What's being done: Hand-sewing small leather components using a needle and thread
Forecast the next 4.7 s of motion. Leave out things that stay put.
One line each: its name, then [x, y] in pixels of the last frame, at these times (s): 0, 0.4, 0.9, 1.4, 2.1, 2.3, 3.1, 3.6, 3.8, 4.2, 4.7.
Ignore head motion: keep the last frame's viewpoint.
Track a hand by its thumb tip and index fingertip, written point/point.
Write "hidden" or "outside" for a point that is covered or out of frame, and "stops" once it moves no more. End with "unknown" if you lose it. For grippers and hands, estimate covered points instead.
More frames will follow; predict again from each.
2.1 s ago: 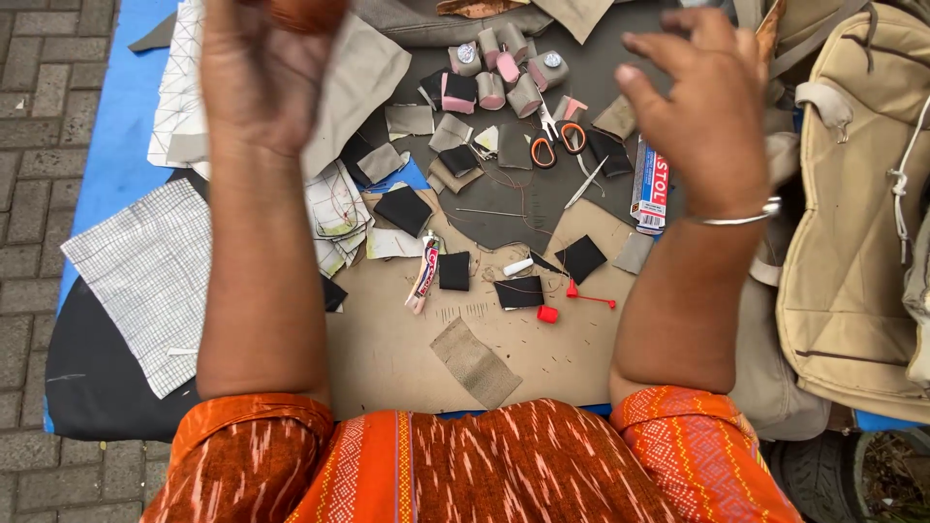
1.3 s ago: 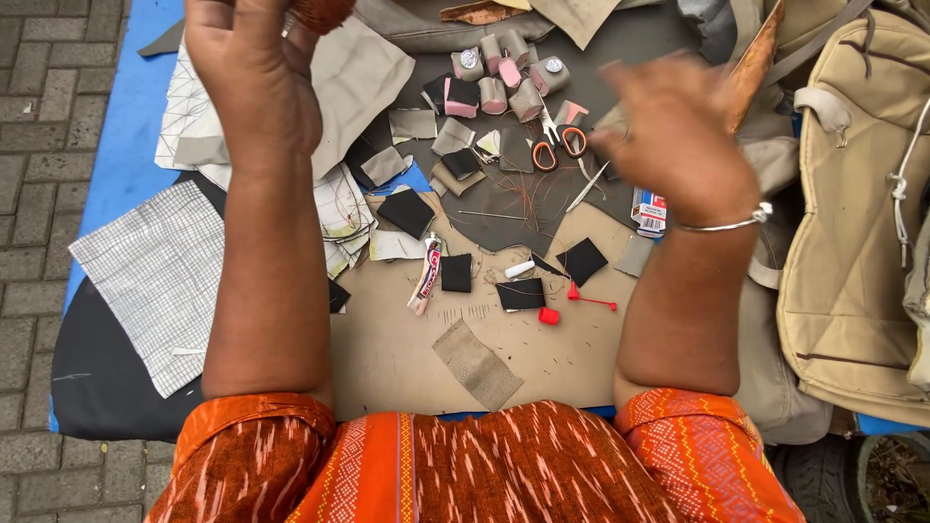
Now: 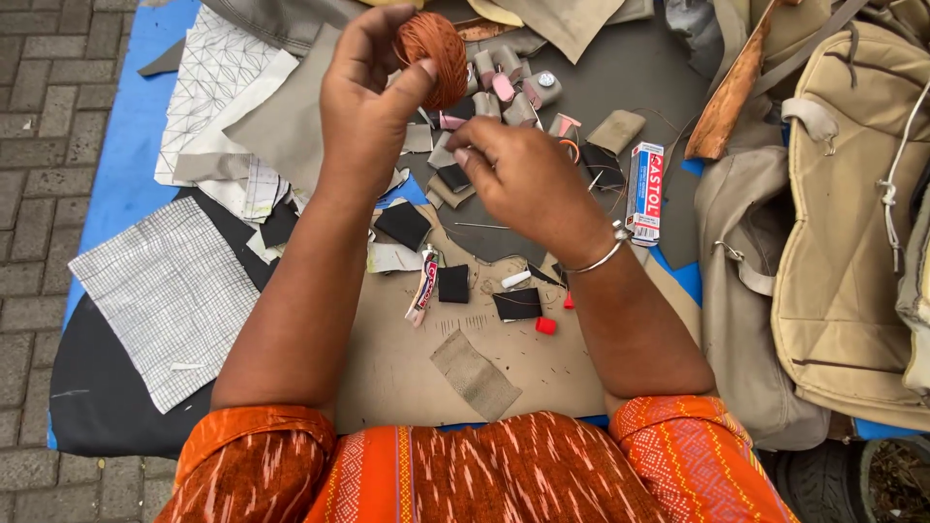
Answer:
ball of orange thread: [432, 60] [483, 153] [467, 95] [444, 80] [460, 99] [441, 69] [241, 92] [255, 100] stops
left hand: [429, 66]/[409, 14] [474, 152]/[485, 103] [442, 91]/[454, 39] [439, 98]/[433, 33] [434, 85]/[455, 39] [419, 58]/[420, 19] [249, 95]/[227, 75] [222, 56]/[192, 36] [212, 26]/outside [518, 139]/[508, 82] [388, 49]/[402, 63]
right hand: [464, 149]/[457, 142] [529, 82]/[526, 80] [502, 82]/[490, 82] [489, 126]/[489, 124] [488, 104]/[476, 89] [468, 116]/[466, 117] [536, 82]/[532, 86] [613, 74]/[606, 75] [565, 184]/[564, 144] [532, 133]/[529, 132] [707, 47]/[704, 54]

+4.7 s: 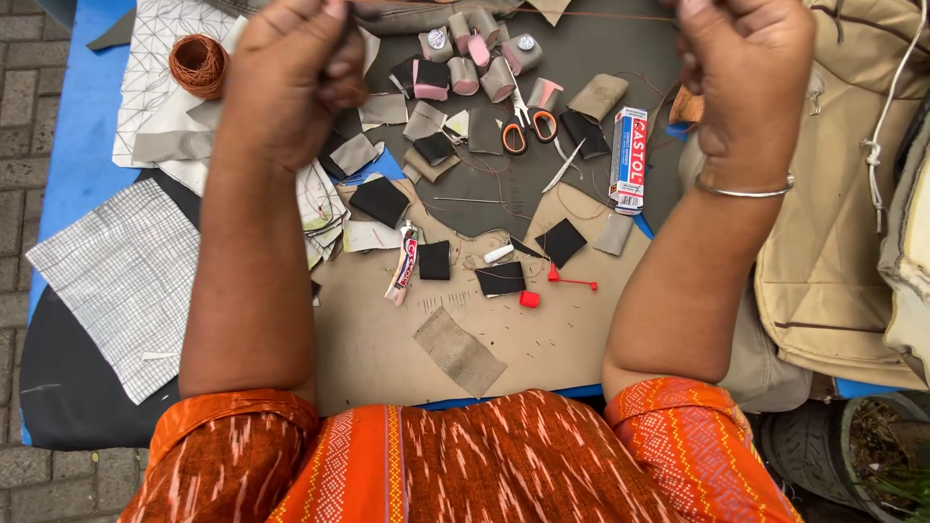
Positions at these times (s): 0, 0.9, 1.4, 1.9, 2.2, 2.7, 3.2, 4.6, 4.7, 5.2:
threaded sewing needle: [468, 200] [468, 200] [468, 200] [468, 200] [468, 200] [493, 191] [476, 150] [609, 54] [619, 46] [552, 63]
left hand: [346, 5]/[363, 20] [449, 96]/[442, 114] [371, 49]/[380, 65] [283, 9]/[270, 45] [355, 34]/[337, 44] [471, 198]/[472, 189] [465, 152]/[468, 150] [530, 142]/[535, 162] [518, 133]/[521, 155] [483, 117]/[479, 124]
right hand: outside/[685, 5] [618, 4]/outside [587, 44]/[571, 51] [727, 49]/[708, 41] [654, 37]/[694, 8] [514, 166]/[516, 165] [531, 81]/[537, 80] [629, 1]/outside outside/[660, 5] outside/[761, 14]

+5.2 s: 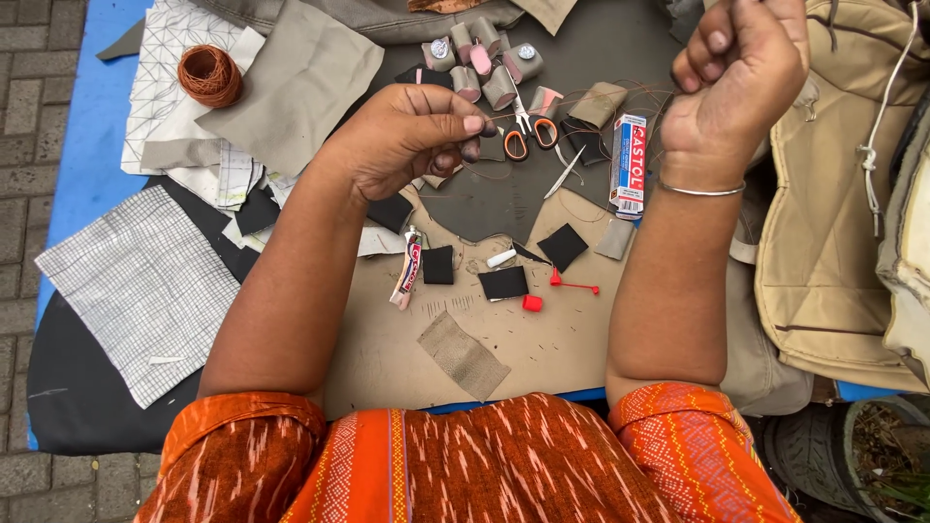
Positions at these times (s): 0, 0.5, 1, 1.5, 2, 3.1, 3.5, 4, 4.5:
threaded sewing needle: [545, 72] [474, 92] [490, 53] [490, 47] hidden [574, 26] [573, 30] [548, 41] [538, 45]
large grey leather sheet: [295, 84] [295, 84] [295, 84] [295, 84] [278, 79] [207, 84] [205, 78] [206, 78] [208, 70]
left hand: [481, 123]/[477, 129] [471, 100]/[473, 108] [442, 81]/[458, 71] [478, 97]/[473, 99] [398, 107]/[379, 86] [322, 95]/[300, 53] [252, 104]/[272, 62] [318, 86]/[296, 47] [325, 90]/[288, 14]
right hand: [731, 7]/[750, 22] [473, 100]/[472, 87] [489, 53]/[493, 50] [486, 47]/[491, 52] [603, 22]/[655, 46] [564, 54]/[569, 48] [561, 55]/[567, 50] [540, 68]/[547, 64] [531, 73]/[540, 67]

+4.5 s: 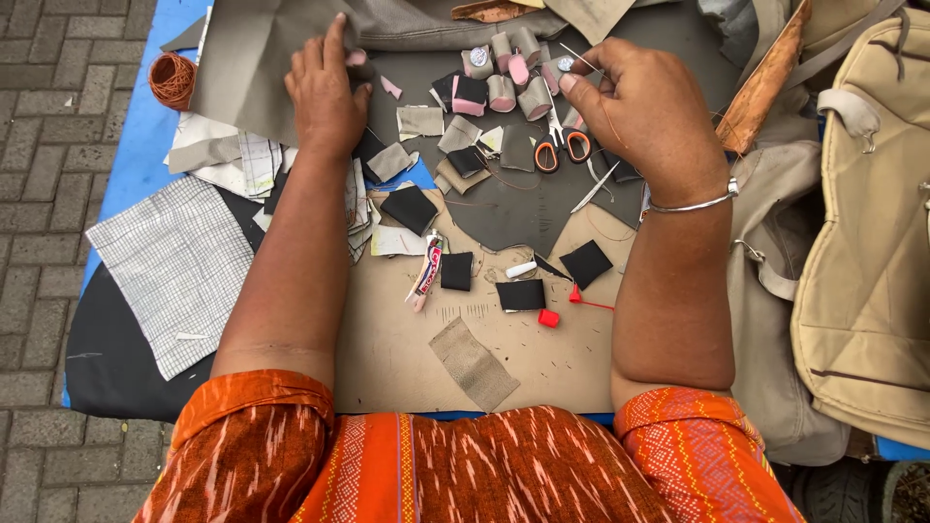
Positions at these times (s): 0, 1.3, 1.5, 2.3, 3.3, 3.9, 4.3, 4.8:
threaded sewing needle: [578, 57] [576, 56] [577, 59] [590, 69] [570, 87] [511, 164] stops
large grey leather sheet: [259, 65] [342, 42] [356, 38] [324, 29] stops
grey leather roll with pink core: [353, 51] hidden hidden [266, 110] stops
black and pink leather piece: [468, 94] [468, 94] [468, 94] [471, 91] hidden [426, 82] stops
right hand: [568, 84]/[579, 78] [566, 86]/[581, 77] [564, 81]/[581, 78] [570, 86]/[585, 84] [566, 122]/[566, 92] [534, 107]/[555, 58] [537, 105]/[554, 66] [522, 65]/[527, 30]

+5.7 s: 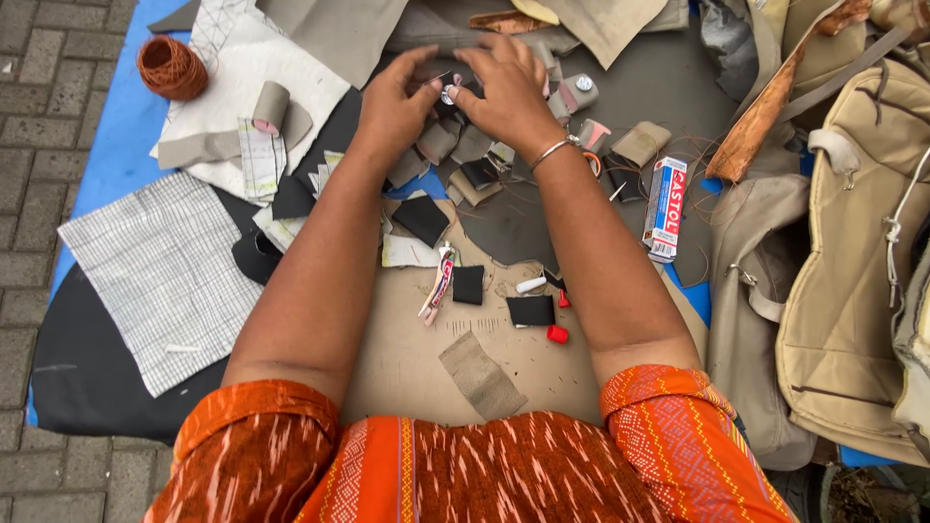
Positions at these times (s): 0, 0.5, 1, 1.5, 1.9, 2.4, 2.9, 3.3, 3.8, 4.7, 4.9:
large grey leather sheet: [334, 26] [334, 26] [334, 26] [334, 26] [334, 26] [334, 26] [334, 26] [303, 13] outside outside outside
stack of grid paper patterns: hidden [343, 196] [354, 213] [390, 196] [353, 224] [387, 287] [405, 297] [414, 298] [414, 296] [422, 294] [428, 289]
grey leather roll with pink core: [270, 108] [270, 108] [270, 108] [270, 108] [270, 108] [270, 108] [270, 108] [270, 108] [270, 108] [390, 94] [416, 92]
black and pink leather piece: [446, 92] [500, 100] [480, 124] stops
left hand: [435, 83]/[438, 51] [393, 83]/[388, 53] [372, 233]/[380, 182] [370, 155]/[373, 112] [338, 218]/[325, 178] [322, 167]/[288, 118] [378, 131]/[359, 79] [386, 71]/[357, 11] [342, 7]/[352, 10] [395, 105]/[407, 57] [408, 109]/[414, 58]
right hand: [457, 93]/[458, 58] [511, 88]/[508, 68] [488, 170]/[476, 145] [435, 215]/[427, 162] [368, 261]/[363, 202] [377, 350]/[350, 296] [421, 328]/[399, 277] [441, 326]/[423, 281] [439, 324]/[420, 279] [446, 284]/[432, 259] [507, 201]/[500, 174]

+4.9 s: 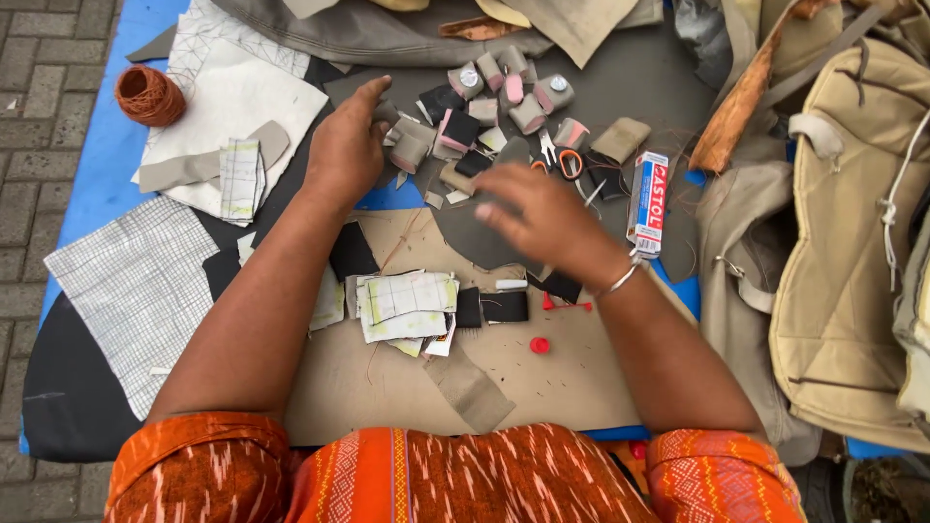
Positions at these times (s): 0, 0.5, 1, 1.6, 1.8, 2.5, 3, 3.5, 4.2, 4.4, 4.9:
grey and pink piece with snap: hidden hidden [440, 137] [431, 137] [421, 137] [413, 114] [408, 110] [344, 77] [337, 79] [339, 77] [344, 76]
grey and pink piece with snap: [570, 134] [570, 134] [570, 134] [559, 128] [576, 103] [463, 108] [436, 103] [373, 68] [365, 67] [368, 67] [374, 67]
black and pink leather piece: [459, 131] [459, 131] [459, 131] [459, 131] [459, 131] [459, 131] [459, 131] [459, 131] [442, 102] [428, 96] [400, 111]
left hand: [380, 129]/[382, 78] [419, 146]/[420, 106] [443, 158]/[437, 102] [440, 153]/[427, 110] [431, 153]/[418, 113] [427, 120]/[410, 91] [427, 118]/[413, 91] [358, 84]/[347, 68] stops
right hand: [478, 215]/[471, 188] [490, 128]/[474, 91] [451, 126]/[448, 113] [549, 123]/[561, 116] [571, 103]/[581, 96] [470, 131]/[469, 88] [446, 130]/[441, 83] [436, 149]/[423, 114] [457, 111]/[454, 92] [435, 100]/[439, 85] [474, 95]/[460, 63]

